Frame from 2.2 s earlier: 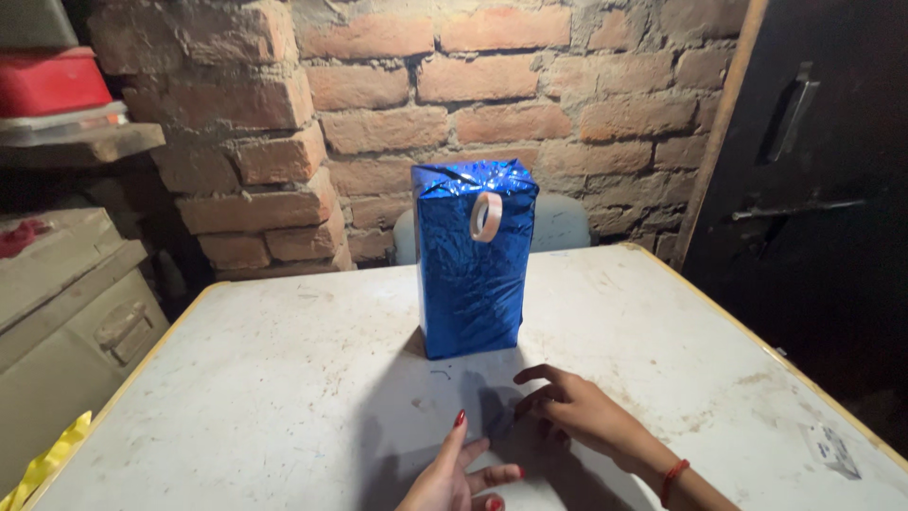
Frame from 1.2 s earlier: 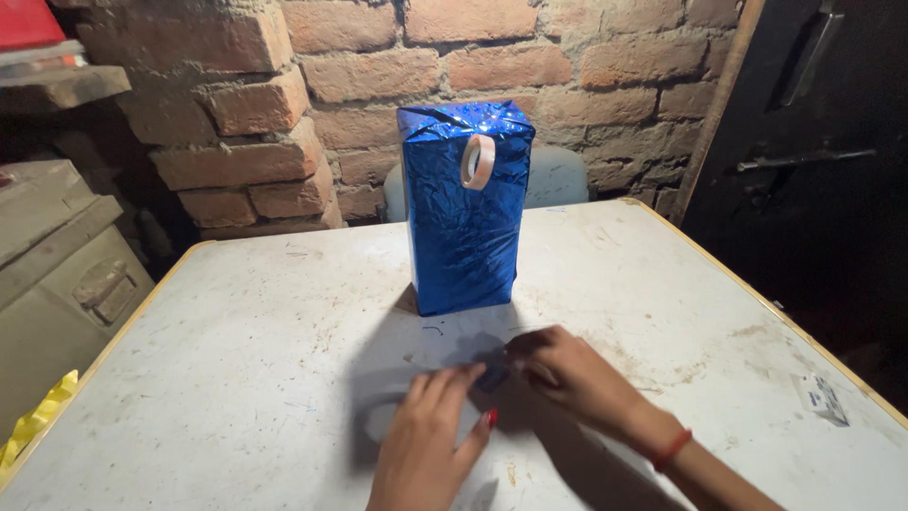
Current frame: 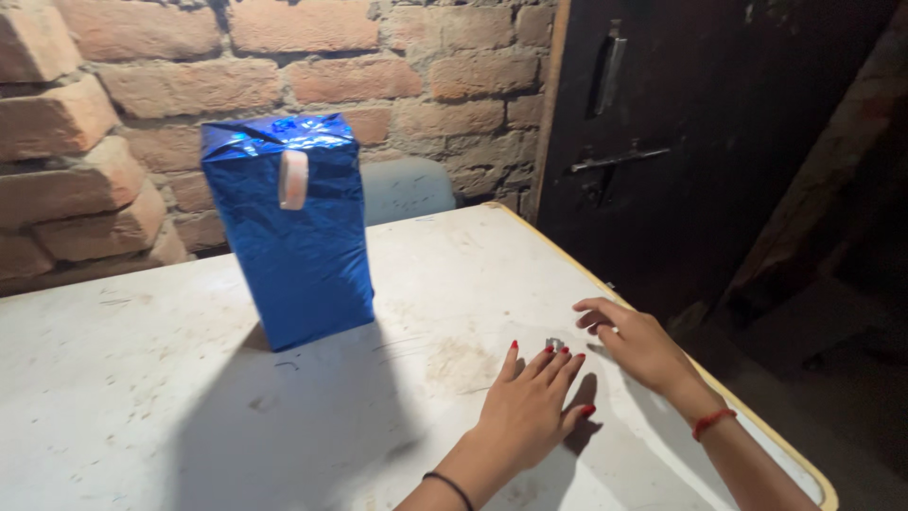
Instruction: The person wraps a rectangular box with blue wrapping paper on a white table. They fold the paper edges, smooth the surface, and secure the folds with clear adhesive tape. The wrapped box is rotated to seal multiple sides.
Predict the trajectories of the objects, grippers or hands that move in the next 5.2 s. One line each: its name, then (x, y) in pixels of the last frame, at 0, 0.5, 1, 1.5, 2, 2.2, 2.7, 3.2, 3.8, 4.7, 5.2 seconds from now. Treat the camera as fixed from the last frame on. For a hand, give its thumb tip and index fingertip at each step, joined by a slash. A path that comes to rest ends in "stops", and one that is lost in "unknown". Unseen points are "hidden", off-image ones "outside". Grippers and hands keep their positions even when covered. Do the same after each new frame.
roll of clear tape: (292, 180) (292, 180) (292, 180) (292, 180) (292, 180) (292, 180) (292, 180) (292, 180) (295, 187) (291, 186) (277, 207)
metal razor blade: (555, 346) (570, 340) (569, 342) (569, 342) (575, 343) (569, 342) (437, 277) (374, 181) (347, 169) (332, 176) (353, 239)
left hand: (587, 409)/(576, 354) (598, 412)/(595, 353) (601, 412)/(595, 356) (589, 418)/(595, 356) (596, 418)/(597, 361) (600, 420)/(596, 365) (425, 281)/(420, 282) (344, 227)/(293, 182) (313, 207)/(294, 202) (302, 201)/(288, 201) (278, 211)/(265, 208)
right hand: (602, 328)/(577, 306) (597, 339)/(575, 304) (586, 322)/(564, 312) (590, 325)/(565, 313) (580, 329)/(571, 315) (577, 334)/(560, 305) (451, 286)/(446, 261) (378, 179)/(374, 179) (340, 178)/(343, 172) (335, 188)/(330, 174) (369, 253)/(363, 248)

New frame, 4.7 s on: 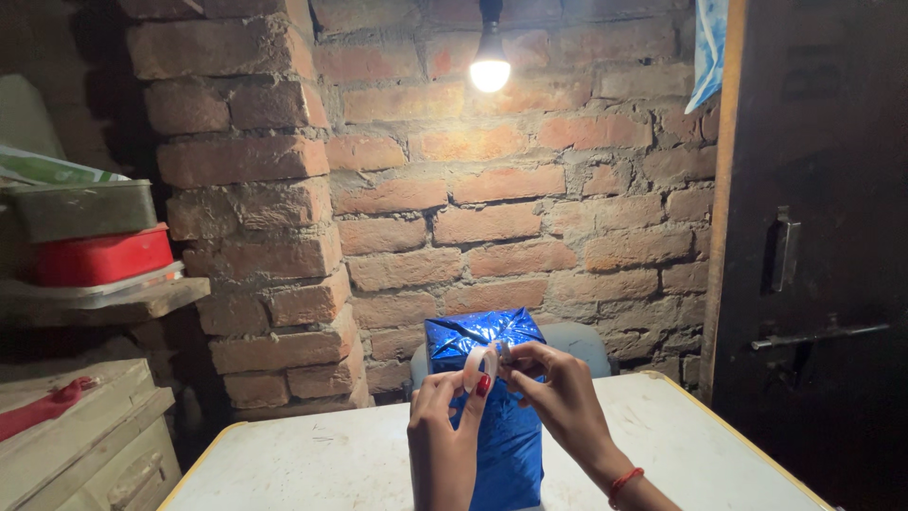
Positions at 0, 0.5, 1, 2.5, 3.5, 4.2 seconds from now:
roll of clear tape: (480, 370) (470, 390) (474, 416) (468, 396) (492, 419) (456, 387)
metal razor blade: (502, 355) (511, 408) hidden hidden hidden hidden
left hand: (486, 383)/(471, 378) (471, 393)/(456, 385) (471, 421)/(465, 414) (445, 395)/(468, 384) (477, 429)/(466, 411) (452, 395)/(446, 381)
right hand: (509, 371)/(504, 356) (529, 427)/(523, 419) unknown

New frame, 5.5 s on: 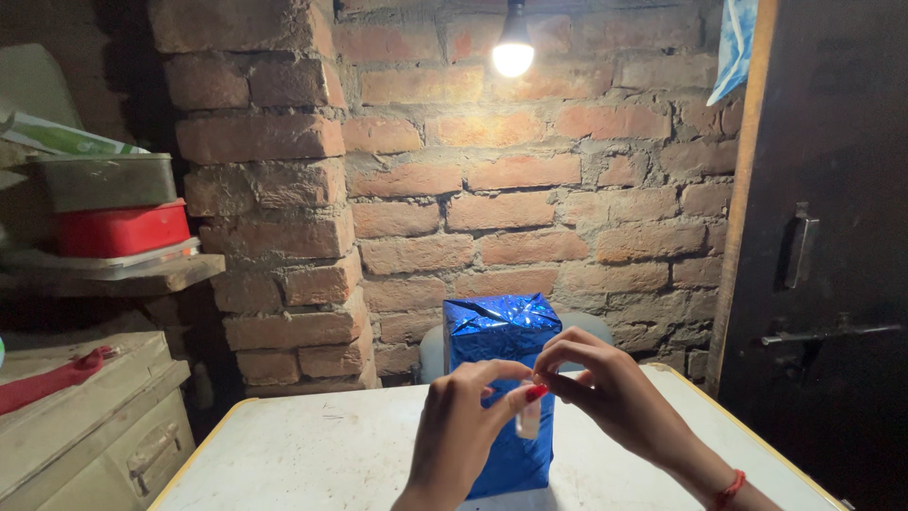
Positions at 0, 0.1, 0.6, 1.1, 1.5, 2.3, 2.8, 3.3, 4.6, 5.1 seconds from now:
roll of clear tape: (528, 416) (535, 420) (538, 436) (528, 433) (536, 419) (526, 378) (529, 377) (552, 369) (548, 356) (533, 304)
left hand: (537, 389)/(525, 375) (542, 394)/(529, 379) (526, 403)/(526, 404) (521, 400)/(519, 396) (525, 387)/(520, 382) (516, 352)/(514, 349) (509, 343)/(500, 341) (501, 342)/(498, 336) (503, 323)/(490, 326) (492, 287)/(483, 287)
right hand: (545, 383)/(539, 376) (544, 388)/(540, 381) (541, 406)/(536, 398) (537, 407)/(535, 401) (543, 398)/(540, 387) (521, 397)/(532, 326) (524, 383)/(520, 359) (543, 371)/(528, 343) (537, 371)/(540, 337) (528, 308)/(511, 279)

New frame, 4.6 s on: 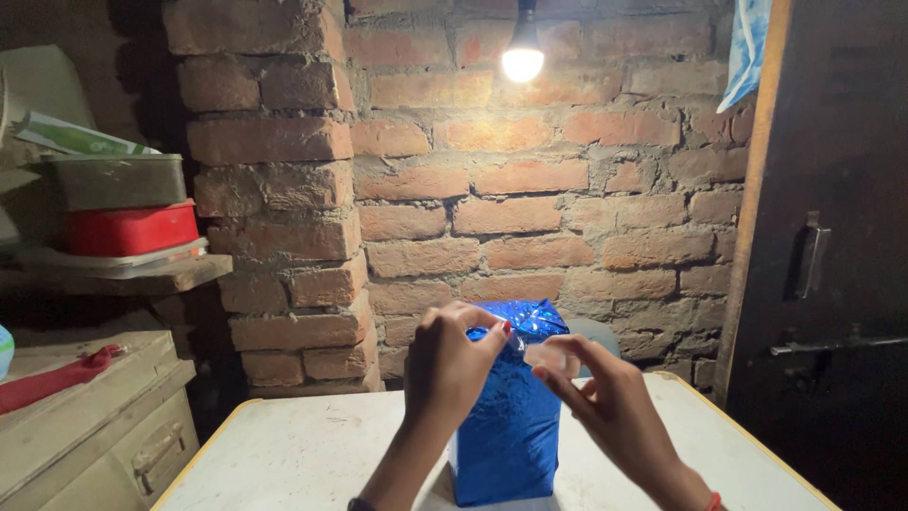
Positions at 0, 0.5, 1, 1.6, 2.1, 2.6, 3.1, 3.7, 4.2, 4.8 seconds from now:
roll of clear tape: (550, 359) (536, 307) (534, 307) (534, 309) (525, 314) (521, 313) (518, 311) (517, 310) (531, 322) (532, 325)
left hand: (506, 325)/(493, 328) (495, 289)/(486, 290) (490, 295)/(485, 293) (487, 299)/(482, 297) (481, 303)/(475, 300) (482, 306)/(473, 305) (496, 313)/(470, 306) (481, 319)/(463, 293) (480, 317)/(473, 297) (473, 316)/(486, 302)
right hand: (540, 374)/(543, 340) (531, 311)/(515, 282) (530, 312)/(502, 293) (528, 316)/(499, 297) (530, 319)/(498, 307) (518, 313)/(490, 313) (517, 305)/(489, 317) (527, 310)/(496, 309) (536, 320)/(505, 313) (529, 317)/(505, 316)

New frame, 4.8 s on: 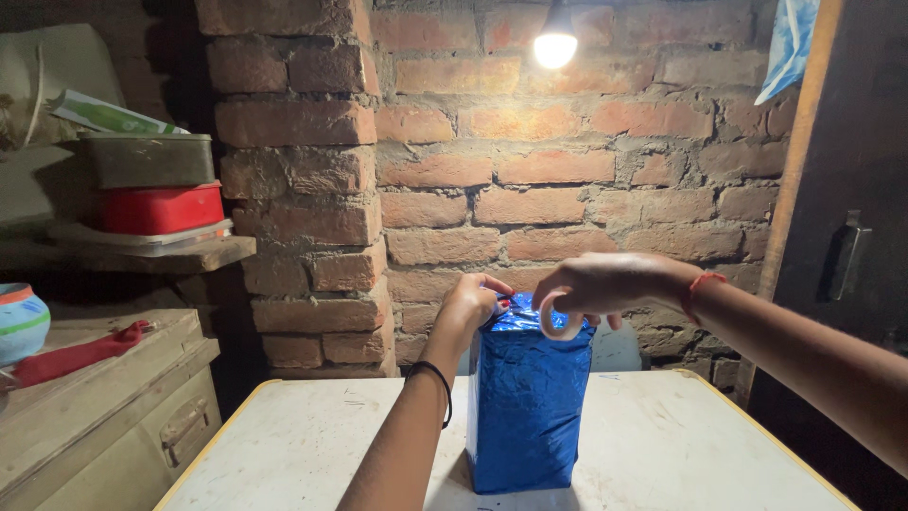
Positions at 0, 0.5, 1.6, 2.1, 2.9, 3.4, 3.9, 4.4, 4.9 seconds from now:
roll of clear tape: (560, 317) (568, 328) (574, 352) (574, 353) (574, 353) (567, 355) (569, 351) (556, 345) (554, 347)
left hand: (497, 305)/(510, 292) (501, 305)/(514, 294) (536, 317)/(515, 284) (517, 307)/(510, 278) (501, 301)/(510, 284) (497, 281)/(494, 264) (569, 389)/(545, 349) (566, 368)/(550, 353) (566, 370)/(548, 356)
right hand: (558, 308)/(532, 306) (572, 319)/(536, 316) (573, 350)/(535, 326) (574, 353)/(538, 329) (568, 353)/(552, 329) (569, 366)/(567, 322) (570, 364)/(576, 322) outside/(577, 499) outside

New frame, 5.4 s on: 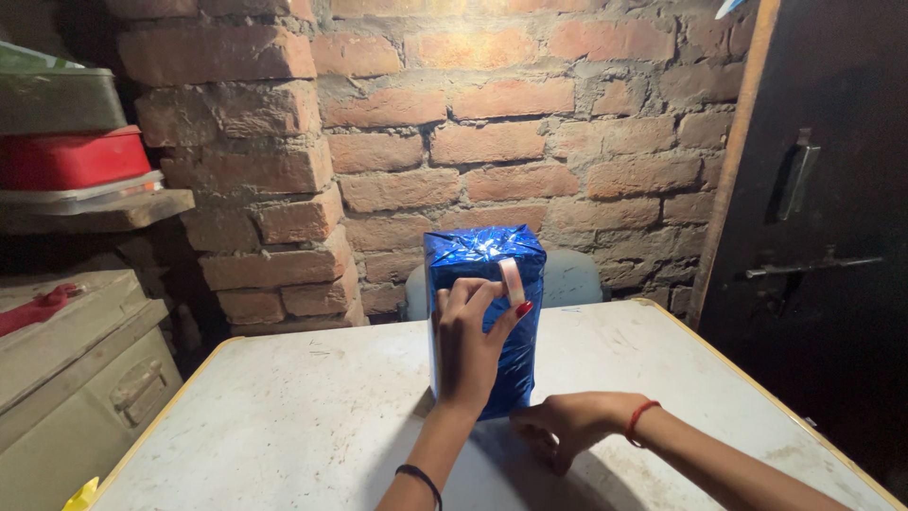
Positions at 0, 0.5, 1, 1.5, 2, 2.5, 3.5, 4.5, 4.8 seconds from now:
roll of clear tape: (511, 284) (511, 278) (509, 283) (506, 283) (505, 287) (504, 286) (527, 390) hidden hidden
metal razor blade: (550, 387) (565, 307) (532, 246) (520, 249) (514, 253) (506, 253) (551, 358) hidden hidden
left hand: (522, 306)/(504, 295) (524, 301)/(508, 291) (523, 302)/(506, 295) (516, 298)/(509, 295) (506, 298)/(511, 298) (508, 303)/(507, 302) (520, 401)/(514, 401) (482, 446)/(487, 437) (478, 450)/(480, 448)
right hand: (563, 480)/(529, 444) (575, 332)/(561, 302) (536, 258)/(532, 250) (528, 267)/(526, 250) (521, 267)/(520, 255) (516, 265)/(514, 255) (571, 368)/(553, 346) (527, 272)/(520, 252) (517, 267)/(525, 252)

